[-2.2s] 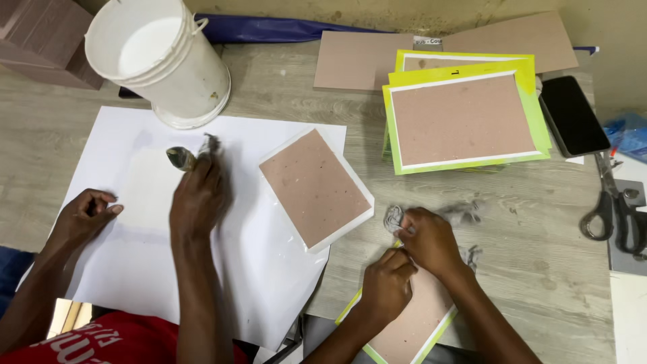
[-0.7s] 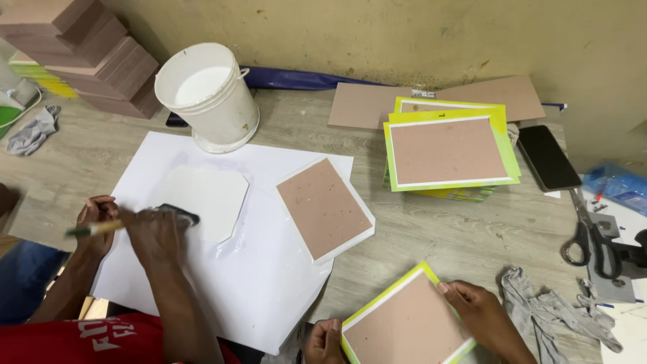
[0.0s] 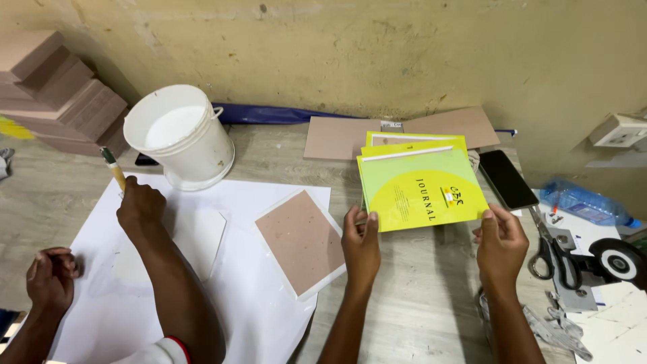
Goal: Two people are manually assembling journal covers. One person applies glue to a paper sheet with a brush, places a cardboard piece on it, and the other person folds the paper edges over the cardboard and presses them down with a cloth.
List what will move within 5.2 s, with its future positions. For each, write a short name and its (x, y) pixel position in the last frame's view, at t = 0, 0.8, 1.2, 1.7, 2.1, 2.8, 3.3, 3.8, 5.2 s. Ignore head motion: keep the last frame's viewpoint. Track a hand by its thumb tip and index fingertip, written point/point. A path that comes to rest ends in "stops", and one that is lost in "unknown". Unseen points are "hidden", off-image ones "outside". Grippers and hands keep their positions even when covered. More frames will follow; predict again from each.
cardboard cover with white paper flaps: (301, 243) (301, 243) (301, 243) (301, 243) (301, 243) (301, 243) (301, 243) (301, 243) (354, 255)
yellow-green journal cover: (423, 188) (421, 260) (417, 244) (430, 266) (432, 273) (419, 162) (415, 167) (417, 166) (418, 161)
yellow-green journal cover: (417, 174) (423, 255) hidden hidden hidden hidden hidden hidden hidden
yellow-green journal cover: (414, 148) (414, 148) (418, 211) hidden hidden hidden hidden hidden hidden
left hand: (373, 220)/(359, 210) (384, 267)/(373, 242) (387, 235)/(380, 225) (391, 266)/(384, 255) (386, 284)/(380, 272) (378, 193)/(362, 171) (378, 201)/(360, 179) (375, 200)/(363, 180) (338, 282)/(341, 270)
right hand: (490, 218)/(488, 211) (452, 272)/(462, 240) (448, 222)/(472, 216) (459, 283)/(477, 262) (459, 296)/(475, 294) (455, 194)/(483, 172) (434, 204)/(471, 176) (442, 205)/(478, 182) (423, 281)/(427, 257)

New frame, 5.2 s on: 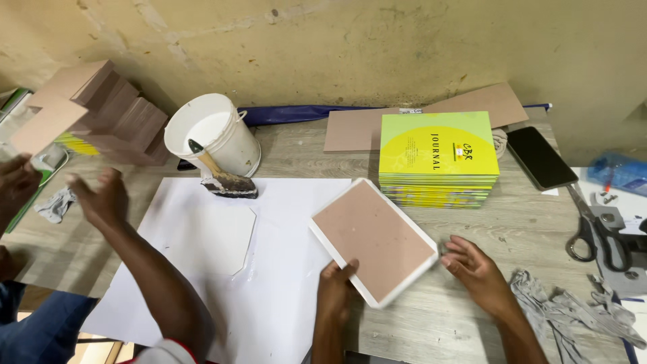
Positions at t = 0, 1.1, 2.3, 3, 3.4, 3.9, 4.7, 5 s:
grey cloth: (566, 313) (566, 313) (490, 230) (466, 235) (463, 239) (467, 241) (443, 240) (404, 224)
cardboard cover with white paper flaps: (373, 241) (424, 309) (416, 301) (416, 302) (416, 301) (421, 300) (421, 297) (415, 298)
left hand: (359, 267)/(362, 256) (393, 276)/(394, 263) (431, 297)/(443, 281) (432, 293)/(434, 273) (430, 287)/(434, 270) (428, 287)/(422, 263) (413, 281)/(411, 275) (406, 286)/(411, 275)
right hand: (445, 265)/(451, 242) (455, 309)/(449, 269) (442, 247)/(441, 237) (468, 277)/(460, 285) (465, 276)/(462, 286) (469, 281)/(465, 291) (451, 275)/(443, 282) (399, 247)/(393, 257)

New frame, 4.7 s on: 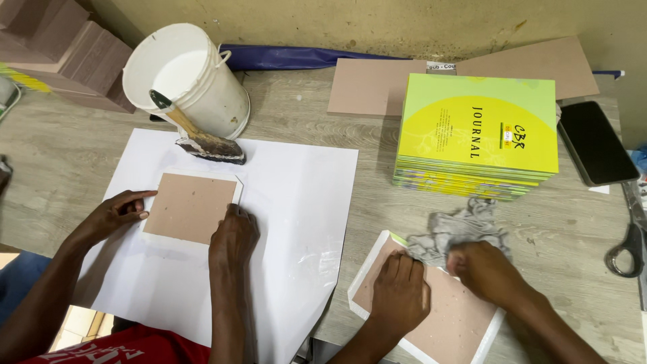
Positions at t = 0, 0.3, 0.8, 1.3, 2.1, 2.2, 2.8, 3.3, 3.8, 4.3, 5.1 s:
grey cloth: (457, 231) (413, 206) (518, 251) (523, 233) (523, 233) (523, 233) (523, 233) (523, 233) (452, 239) (454, 234) (385, 196)
cardboard cover with white paper flaps: (430, 308) (421, 305) (424, 308) (426, 311) (432, 325) (437, 330) (432, 279) (428, 296) stops
left hand: (421, 284)/(419, 277) (410, 286)/(418, 275) (408, 284)/(414, 281) (410, 288)/(412, 278) (393, 304)/(414, 287) (408, 302)/(434, 290) (382, 241)/(401, 228) (437, 290)/(457, 270) (433, 290)/(439, 255) (433, 291)/(435, 258) (424, 287)/(420, 268)
right hand: (462, 276)/(453, 283) (406, 237)/(398, 248) (562, 294)/(542, 306) (427, 259)/(439, 250) (483, 337)/(488, 328) (455, 319)/(460, 278) (455, 268)/(478, 252) (531, 290)/(521, 267) (464, 286)/(461, 291) (483, 287)/(475, 286) (402, 230)/(390, 239)

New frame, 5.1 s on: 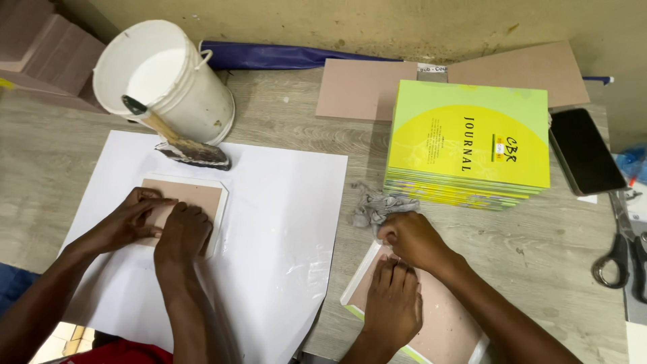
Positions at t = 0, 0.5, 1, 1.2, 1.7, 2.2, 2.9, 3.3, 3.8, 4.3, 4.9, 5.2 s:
grey cloth: (379, 206) (489, 265) (523, 252) stops
cardboard cover with white paper flaps: (419, 308) (421, 316) (421, 322) (427, 328) outside outside outside outside outside outside (416, 344) (410, 329)
left hand: (419, 300)/(414, 281) (422, 296)/(414, 281) (413, 303)/(406, 285) (396, 295)/(371, 269) (437, 347)/(441, 362) outside/(465, 362) outside/(418, 360) outside outside (424, 338)/(431, 361) (392, 283)/(361, 296) (385, 258)/(360, 269)
right hand: (396, 241)/(384, 249) (518, 322)/(507, 322) (405, 254)/(402, 244) (395, 252)/(402, 272) (446, 338)/(444, 344) (464, 351)/(454, 349) (531, 345)/(513, 330) outside/(498, 353) outside outside/(466, 337) (481, 305)/(466, 299) (471, 281)/(473, 289)

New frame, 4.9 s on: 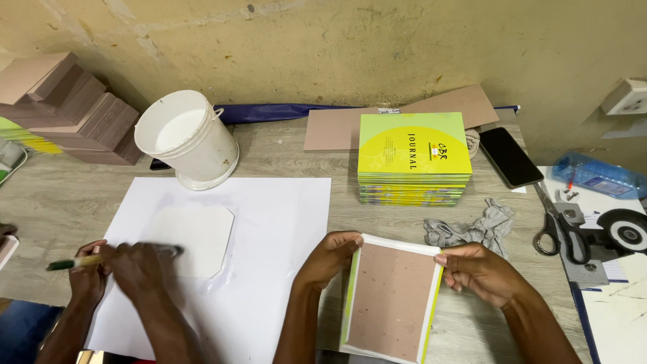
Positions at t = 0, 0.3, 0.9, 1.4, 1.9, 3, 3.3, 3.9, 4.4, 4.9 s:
grey cloth: (473, 229) (473, 229) (473, 229) (473, 229) (473, 229) (424, 228) (414, 215) (464, 251) (482, 261) (482, 261)
cardboard cover with white paper flaps: (392, 299) (391, 298) (410, 283) (413, 292) (387, 297) (381, 300) (387, 299) (389, 303) (396, 317) (398, 312)
left hand: (364, 241)/(343, 257) (364, 241)/(345, 250) (387, 252)/(382, 232) (400, 250)/(406, 220) (397, 270)/(418, 252) (384, 275)/(397, 267) (385, 279)/(400, 265) (382, 280)/(399, 263) (370, 290)/(361, 300) (363, 276)/(358, 267)
right hand: (442, 269)/(432, 268) (435, 254)/(437, 260) (433, 234)/(428, 231) (428, 266)/(420, 240) (430, 291)/(428, 279) (423, 272)/(431, 272) (401, 254)/(411, 255) (461, 293)/(466, 302) (450, 301)/(451, 291) (447, 279)/(454, 270)

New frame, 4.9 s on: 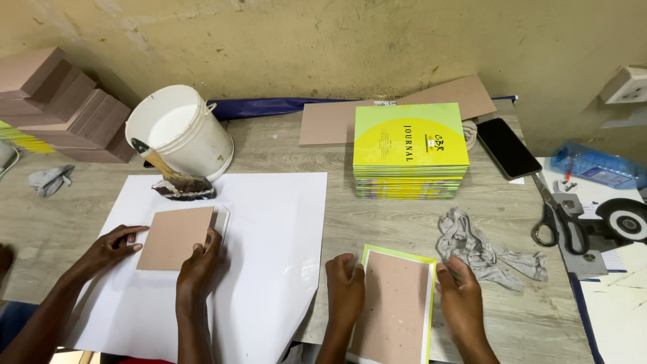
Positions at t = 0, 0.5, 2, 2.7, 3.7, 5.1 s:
cardboard cover with white paper flaps: (394, 306) (395, 308) (416, 342) (415, 349) (409, 324) (439, 354)
left hand: (358, 271)/(354, 261) (363, 249)/(351, 278) (414, 330)/(412, 327) (428, 321)/(422, 334) (367, 266)/(353, 296) (445, 328)/(440, 329)
right hand: (443, 272)/(450, 263) (422, 251)/(415, 254) (425, 319)/(413, 317) (437, 319)/(440, 324) unknown

